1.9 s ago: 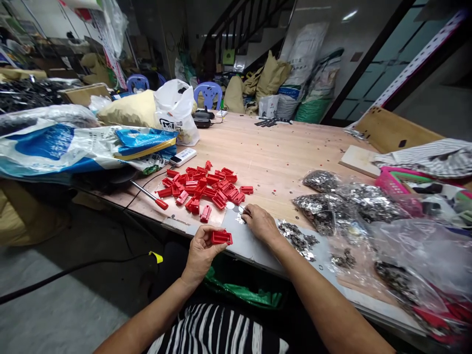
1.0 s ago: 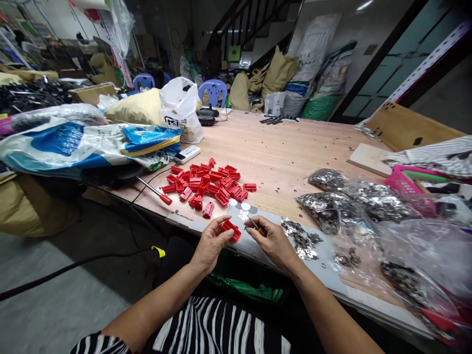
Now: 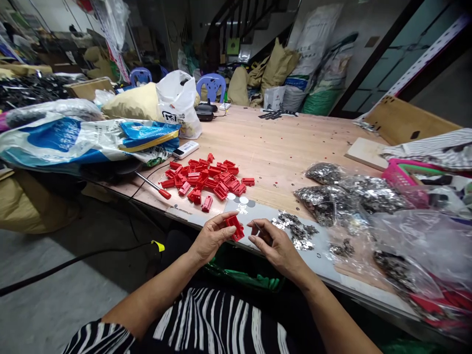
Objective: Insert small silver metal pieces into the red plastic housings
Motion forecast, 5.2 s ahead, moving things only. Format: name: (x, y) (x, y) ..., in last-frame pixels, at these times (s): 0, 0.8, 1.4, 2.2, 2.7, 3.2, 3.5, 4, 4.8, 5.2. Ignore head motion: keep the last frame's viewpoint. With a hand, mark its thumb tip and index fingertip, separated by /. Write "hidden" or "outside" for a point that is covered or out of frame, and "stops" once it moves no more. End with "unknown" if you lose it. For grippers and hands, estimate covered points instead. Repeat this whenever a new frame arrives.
red plastic housing: (235, 228) (235, 229) (233, 230) (235, 238) (237, 245) hidden hidden hidden hidden hidden
red plastic housing: (207, 204) (207, 204) (207, 204) (207, 204) (207, 204) (207, 204) (207, 204) (211, 206) (226, 222) (228, 226)
small screwdriver: (257, 231) (244, 237) (244, 238) (250, 243) hidden hidden hidden hidden hidden hidden
left hand: (236, 229)/(237, 213) (239, 239)/(243, 221) (240, 239)/(242, 225) (231, 227)/(238, 232) (233, 232)/(238, 238) (243, 272)/(245, 258) (221, 224)/(222, 214) (212, 210)/(212, 207) (224, 218)/(223, 209) (225, 223)/(226, 212)
right hand: (251, 234)/(247, 227) (249, 239)/(242, 237) (246, 239)/(241, 236) (247, 250)/(240, 233) (249, 247)/(239, 240) (277, 227)/(273, 226) (279, 227)/(275, 225) (269, 225)/(266, 224) (260, 227)/(262, 225) (266, 222)/(266, 226)

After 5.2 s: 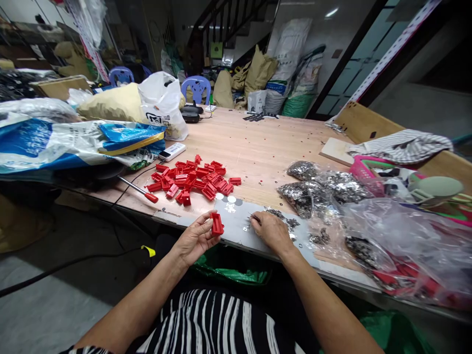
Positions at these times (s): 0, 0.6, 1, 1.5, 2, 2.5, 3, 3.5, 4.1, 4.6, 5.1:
red plastic housing: (217, 224) (219, 225) (221, 228) (222, 233) (225, 236) (227, 246) (215, 229) (212, 226) (218, 228) (222, 232) (224, 233)
small screwdriver: hidden hidden (247, 225) (244, 227) (240, 230) (246, 238) (245, 210) (243, 213) (240, 217) (241, 225) (243, 226)
small silver metal piece: hidden (247, 224) (236, 223) (230, 228) hidden hidden hidden hidden hidden hidden hidden
left hand: (214, 221)/(215, 211) (219, 226)/(215, 217) (227, 235)/(219, 221) (228, 237)/(227, 223) (231, 240)/(230, 227) (235, 254)/(234, 238) (221, 234)/(214, 225) (218, 231)/(212, 222) (226, 233)/(221, 221) (229, 236)/(226, 224) (231, 239)/(230, 226)
right hand: (253, 218)/(253, 222) (251, 221)/(250, 221) (241, 224)/(240, 225) (233, 231)/(228, 234) (235, 232)/(239, 231) (234, 243)/(238, 241) (235, 218)/(235, 216) (235, 205)/(233, 206) (227, 218)/(229, 222) (231, 225)/(232, 223) (230, 229)/(232, 224)

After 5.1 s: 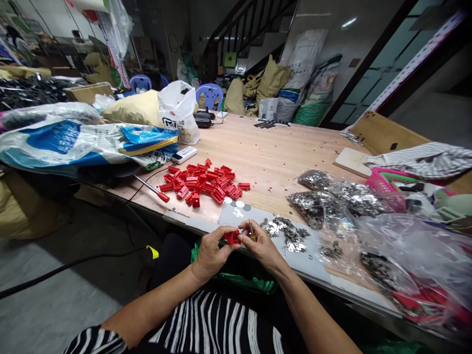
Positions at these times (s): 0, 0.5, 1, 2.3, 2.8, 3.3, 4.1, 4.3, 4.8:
red plastic housing: (193, 200) (193, 200) (193, 200) (193, 200) (193, 200) (193, 200) (193, 200) (194, 201) (206, 209)
small screwdriver: (251, 231) (256, 233) (250, 236) (232, 238) (246, 238) (243, 242) (256, 231) (255, 229) (258, 235)
left hand: (239, 244)/(238, 230) (238, 242)/(235, 228) (233, 240)/(233, 229) (230, 238)/(233, 227) (229, 234)/(228, 229) (227, 233)/(228, 236) (225, 244)/(228, 240) (202, 208)/(201, 197) (215, 209)/(207, 204)
right hand: (238, 234)/(240, 229) (243, 234)/(246, 237) (239, 237)/(241, 232) (237, 240)/(231, 240) (247, 243)/(240, 232) (240, 246)/(232, 236) (252, 233)/(254, 235) stops

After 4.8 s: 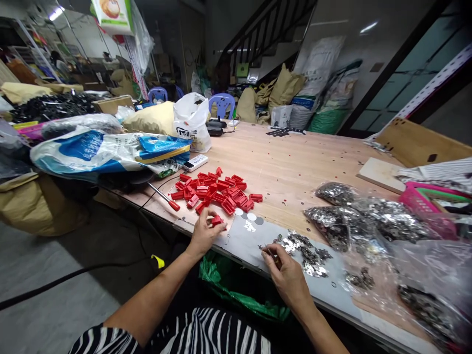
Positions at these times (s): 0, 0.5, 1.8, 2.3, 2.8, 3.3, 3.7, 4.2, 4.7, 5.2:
red plastic housing: (216, 221) (239, 243) (243, 266) (245, 270) (246, 271) (249, 275) (250, 276) (253, 264) (252, 271) (252, 277)
small screwdriver: (271, 254) (271, 257) (260, 264) (263, 266) (271, 261) (270, 258) (268, 262) (272, 259) (269, 263) (270, 269)
left hand: (225, 222)/(217, 216) (245, 249)/(239, 235) (244, 248)/(246, 258) (248, 250)/(249, 261) (250, 253)/(251, 259) (253, 254)/(253, 263) (255, 257)/(254, 265) (255, 263)/(255, 253) (257, 278)/(262, 263) (256, 286)/(258, 269)
right hand: (264, 251)/(264, 252) (262, 256)/(260, 256) (259, 263)/(252, 262) (260, 265)/(254, 265) (264, 262)/(259, 262) (259, 264)/(263, 265) (258, 267)/(264, 268) (259, 260)/(264, 260) (257, 267)/(264, 265) (263, 278)/(260, 267)

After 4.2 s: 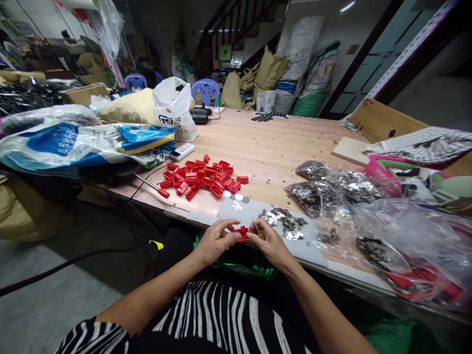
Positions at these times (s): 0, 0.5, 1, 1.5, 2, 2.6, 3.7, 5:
red plastic housing: (240, 234) (239, 240) (240, 244) (226, 224) (220, 222) (224, 219) (233, 225) (239, 218)
small screwdriver: (257, 229) (255, 232) (255, 236) (256, 211) (254, 210) (251, 209) (246, 234) (251, 225)
left hand: (241, 232)/(242, 226) (244, 245)/(248, 232) (243, 251)/(245, 237) (230, 229)/(228, 218) (224, 226)/(224, 213) (229, 223)/(226, 209) (236, 229)/(234, 210) (240, 218)/(238, 205)
right hand: (245, 231)/(250, 231) (244, 236)/(250, 235) (248, 243)/(247, 237) (247, 217)/(246, 214) (239, 207)/(239, 206) (240, 212)/(241, 212) (241, 236)/(236, 229) (247, 225)/(246, 226)

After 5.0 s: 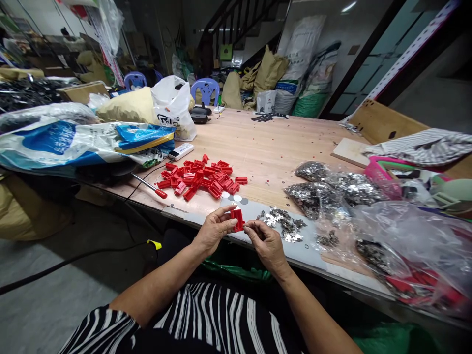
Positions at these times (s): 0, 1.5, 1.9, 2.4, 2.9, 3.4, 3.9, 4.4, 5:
red plastic housing: (237, 220) (231, 223) (232, 224) (232, 225) (228, 227) (233, 234) (230, 255) hidden hidden
small screwdriver: (249, 227) (245, 233) (241, 233) (242, 233) (246, 236) (246, 236) hidden hidden (256, 219)
left hand: (238, 220)/(236, 206) (235, 232)/(238, 217) (235, 233)/(239, 221) (235, 232)/(239, 223) (235, 232)/(233, 222) (231, 226)/(233, 227) (238, 259)/(238, 253) (235, 252)/(240, 244) (218, 201)/(218, 193)
right hand: (245, 227)/(244, 228) (245, 233)/(241, 232) (246, 234)/(241, 234) (244, 233)/(240, 235) (246, 238)/(241, 235) (245, 241)/(238, 226) (261, 231)/(256, 228) (264, 218)/(258, 218) (255, 221)/(250, 218)

